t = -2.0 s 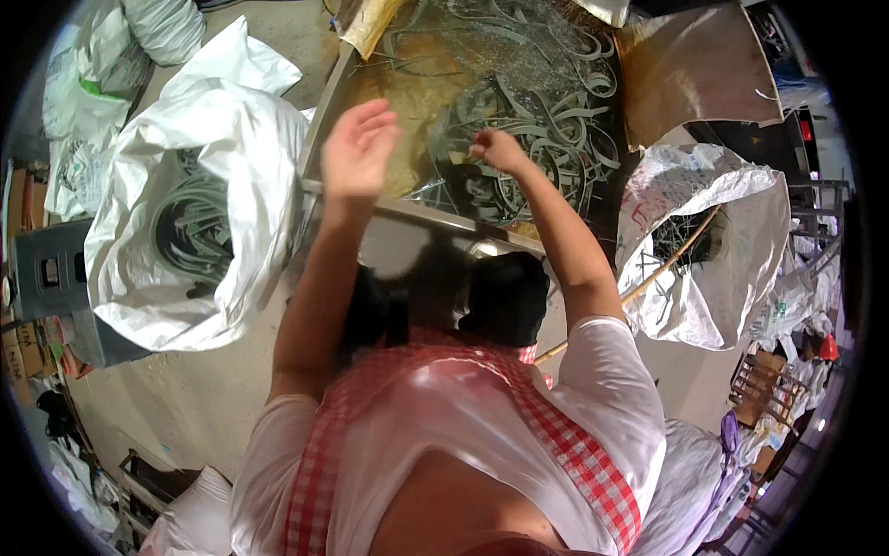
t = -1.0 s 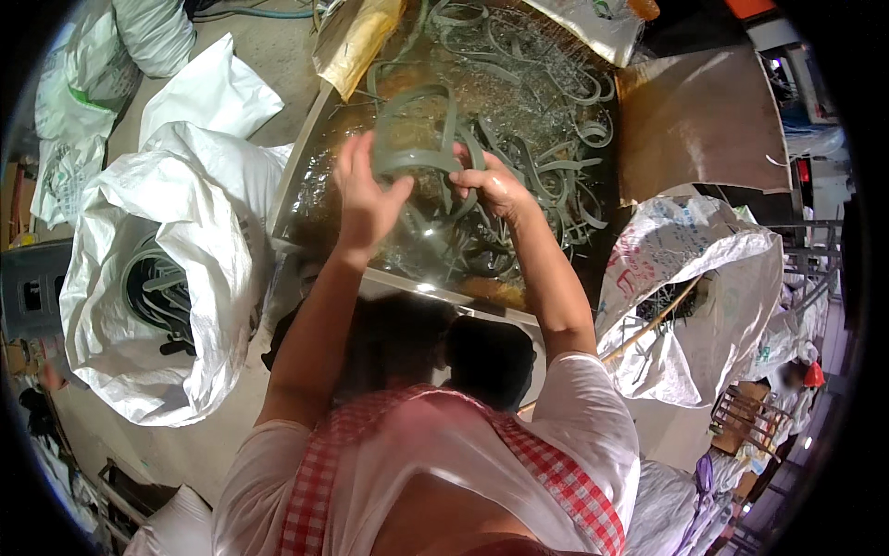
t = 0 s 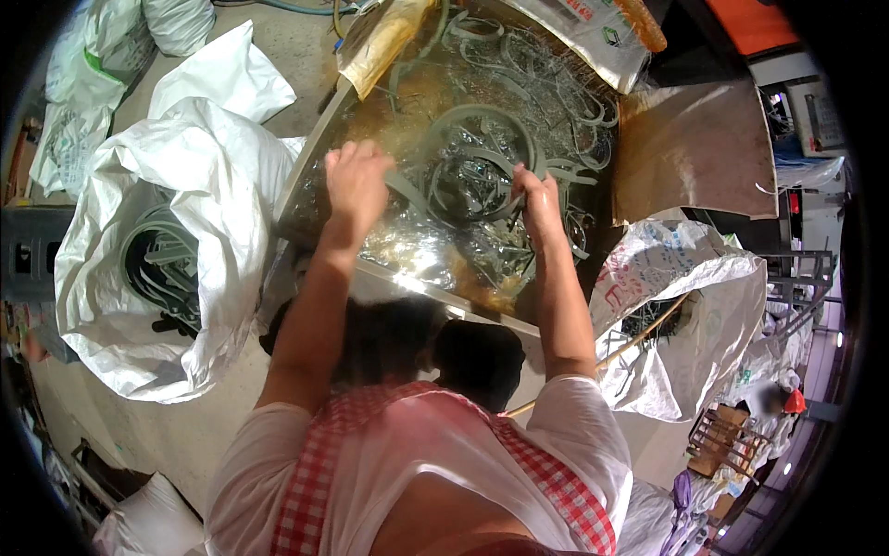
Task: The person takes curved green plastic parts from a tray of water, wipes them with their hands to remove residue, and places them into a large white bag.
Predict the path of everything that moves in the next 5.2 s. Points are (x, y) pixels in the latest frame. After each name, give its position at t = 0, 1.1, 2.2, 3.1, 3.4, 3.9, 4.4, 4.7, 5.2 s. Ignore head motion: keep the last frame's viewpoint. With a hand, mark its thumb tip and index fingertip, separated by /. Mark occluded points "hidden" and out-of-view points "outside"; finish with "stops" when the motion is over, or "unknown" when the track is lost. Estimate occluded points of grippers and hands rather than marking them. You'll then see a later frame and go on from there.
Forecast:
bunch of curved green plastic strips: (444, 167) (382, 149) (388, 144) (440, 204) (453, 170) (446, 160) (456, 180) (468, 191) (378, 168)
left hand: (377, 172)/(391, 163) (404, 163)/(402, 146) (434, 187)/(431, 180) (431, 172)/(442, 156) (474, 240)/(477, 206) (476, 214)/(477, 177) (477, 231)/(485, 197) (476, 252)/(486, 209) (414, 225)/(441, 169)
right hand: (510, 171)/(504, 167) (447, 128)/(438, 119) (522, 196)/(534, 169) (542, 211)/(547, 203) (639, 178)/(634, 182) (512, 210)/(502, 199) (473, 178)/(462, 135) (486, 156)/(493, 148) (591, 172)/(592, 161)

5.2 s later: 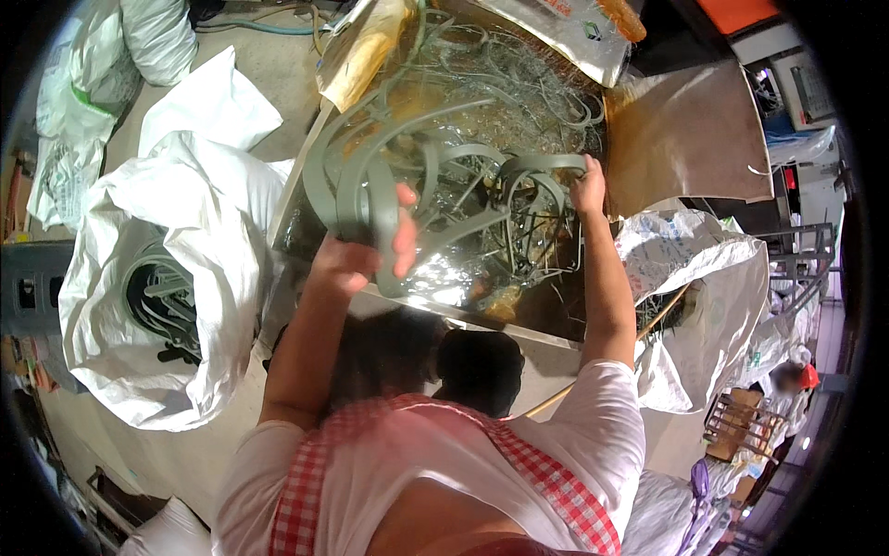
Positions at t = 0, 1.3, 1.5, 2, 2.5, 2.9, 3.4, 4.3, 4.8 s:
bunch of curved green plastic strips: (364, 188) (433, 207) (446, 216) (368, 170) (442, 182) (411, 178) (468, 237) (446, 246) (461, 135)
left hand: (398, 245)/(421, 186) (438, 265)/(471, 215) (441, 263)/(467, 217) (412, 218)/(413, 194) (473, 249)/(471, 191) (449, 222)/(441, 179) (466, 278)/(491, 249) (409, 210)/(471, 197) (450, 197)/(390, 139)
right hand: (579, 171)/(580, 159) (444, 169)/(433, 137) (445, 175)/(442, 140) (608, 186)/(609, 184) (603, 174)/(601, 173) (596, 170)/(604, 168) (492, 208)/(486, 157) (451, 191)/(439, 158) (496, 142)/(510, 127)

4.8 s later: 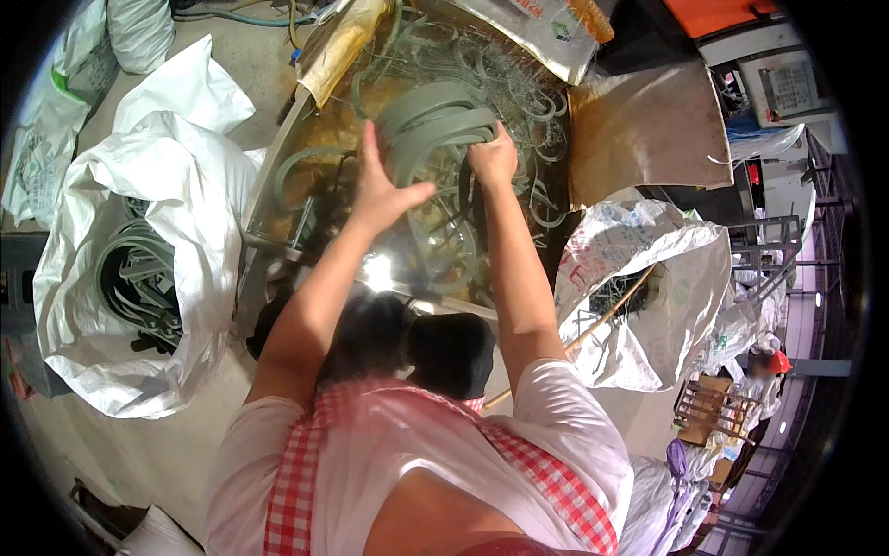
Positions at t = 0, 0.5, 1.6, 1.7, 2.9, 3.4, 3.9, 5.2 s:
bunch of curved green plastic strips: (433, 122) (422, 117) (357, 103) (363, 107) (76, 219) (166, 166) (163, 165) hidden
large white woven bag: (142, 264) (142, 264) (142, 264) (142, 264) (173, 257) (144, 221) (152, 217) (152, 217)
left hand: (423, 177)/(367, 123) (395, 168)/(379, 154) (351, 174)/(335, 158) (356, 175)/(338, 155) (29, 248)/(19, 225) (194, 152)/(197, 137) (180, 138)/(186, 120) (357, 151)/(376, 163)
right hand: (467, 129)/(480, 116) (466, 176)/(481, 137) (627, 273)/(650, 265) (621, 277)/(648, 267) (174, 131)/(188, 107) (140, 36)/(141, 36) (366, 125)/(376, 107) (410, 210)/(416, 176)

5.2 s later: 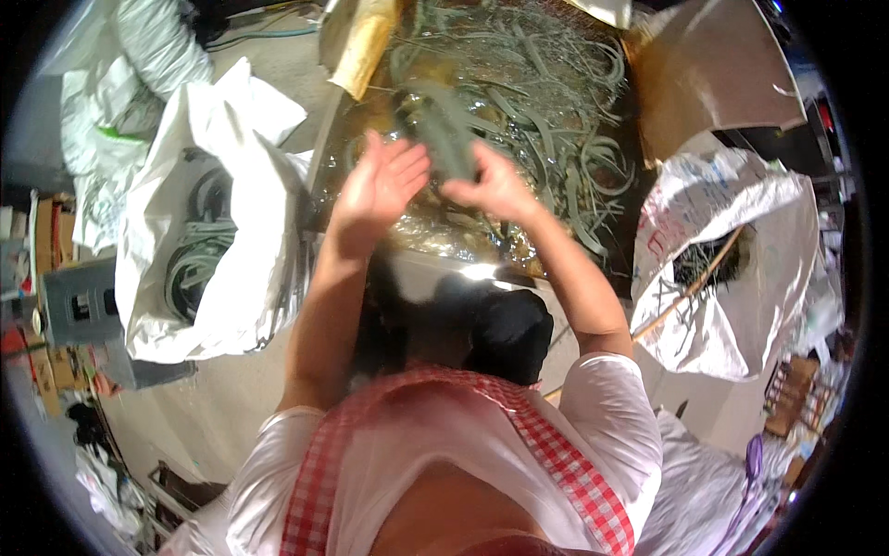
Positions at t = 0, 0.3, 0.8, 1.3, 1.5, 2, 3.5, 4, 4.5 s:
bunch of curved green plastic strips: (447, 132) (390, 173) (391, 127) (440, 143) (409, 148) (419, 138) (403, 156) (412, 157) (385, 177)
left hand: (370, 142)/(401, 148) (393, 155)/(400, 156) (370, 194)/(375, 172) (401, 226)/(404, 215) (412, 195)/(408, 190) (417, 167)/(416, 181) (407, 155)/(411, 134) (424, 159)/(428, 147) (392, 173)/(404, 162)
right hand: (448, 189)/(451, 153) (468, 212)/(473, 197) (519, 130)/(482, 137) (555, 119)/(511, 116) (561, 121)/(555, 121) (605, 170)/(604, 169) (647, 148)/(641, 149) (478, 176)/(487, 158) (454, 131)/(483, 112)

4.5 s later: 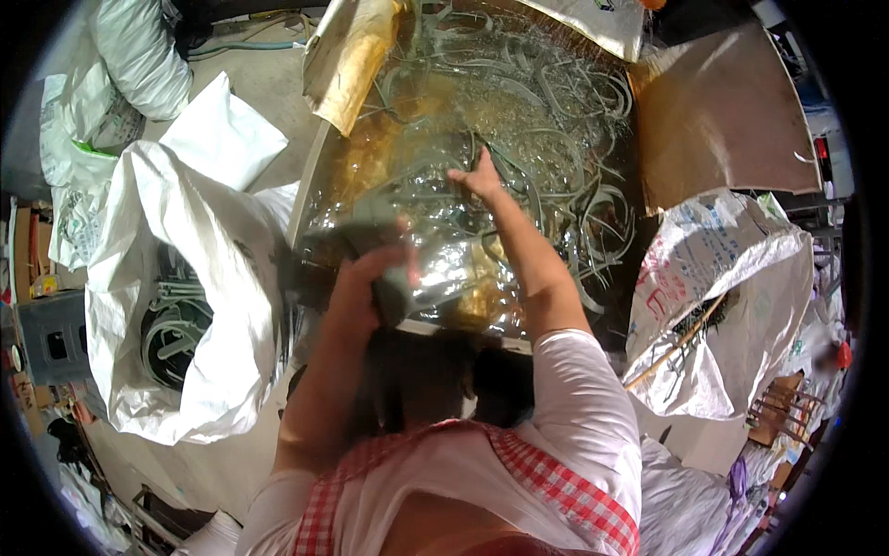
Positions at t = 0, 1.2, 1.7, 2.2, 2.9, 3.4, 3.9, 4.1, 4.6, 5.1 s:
bunch of curved green plastic strips: (382, 250) (398, 174) (419, 218) (458, 207) (485, 278) (489, 285) (483, 297) (482, 302) (513, 242) (501, 138)
left hand: (393, 250)/(403, 229) (463, 232)/(447, 198) (434, 235)/(438, 207) (491, 285)/(497, 251) (476, 361)/(519, 316) (458, 360)/(524, 312) (452, 380)/(529, 334) (445, 392)/(532, 355) (430, 219)/(418, 203) (480, 223)/(421, 166)
right hand: (450, 171)/(481, 149) (559, 203)/(571, 187) (544, 257)/(541, 200) (520, 257)/(505, 241) (483, 224)/(455, 205) (474, 224)/(449, 202) (482, 255)/(458, 212) (479, 290)/(451, 222) (535, 213)/(531, 174) (538, 190)/(548, 155)

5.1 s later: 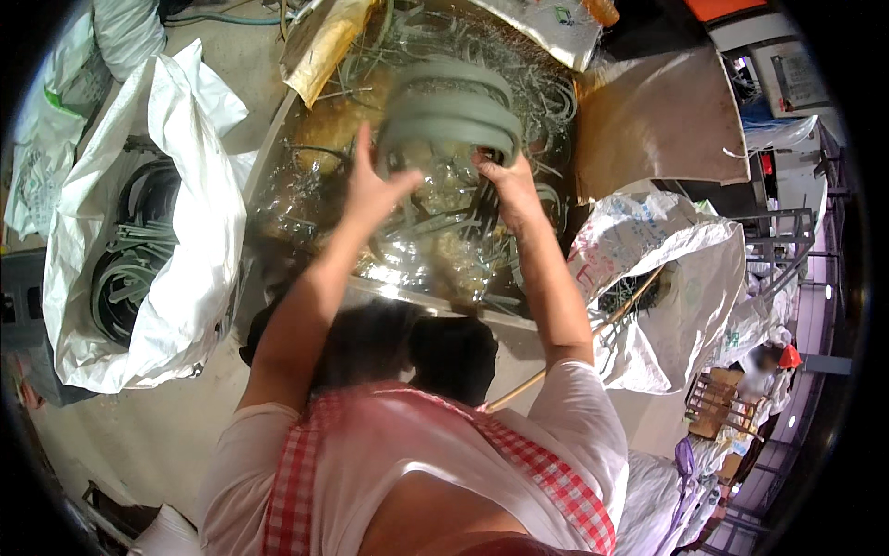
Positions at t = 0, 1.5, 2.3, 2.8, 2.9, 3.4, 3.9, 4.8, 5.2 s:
bunch of curved green plastic strips: (447, 114) (169, 183) (149, 253) (125, 299) stops
bunch of curved green plastic strips: hidden hidden hidden (352, 178) (349, 176) (364, 178) (450, 121) (342, 166) (318, 171)
left hand: (424, 181)/(375, 133) (153, 273)/(152, 250) (154, 192)/(150, 205) (174, 275)/(143, 255) (313, 249)/(314, 225) (357, 184)/(353, 182) (394, 184)/(387, 180) (368, 167)/(370, 161) (332, 157)/(336, 143)
right hand: (476, 156)/(487, 132) (271, 200)/(283, 104) (201, 87)/(238, 11) (368, 201)/(382, 199) (359, 203)/(374, 203) (363, 186)/(374, 193) (496, 150)/(508, 132) (425, 152)/(416, 111) (415, 258)/(410, 239)

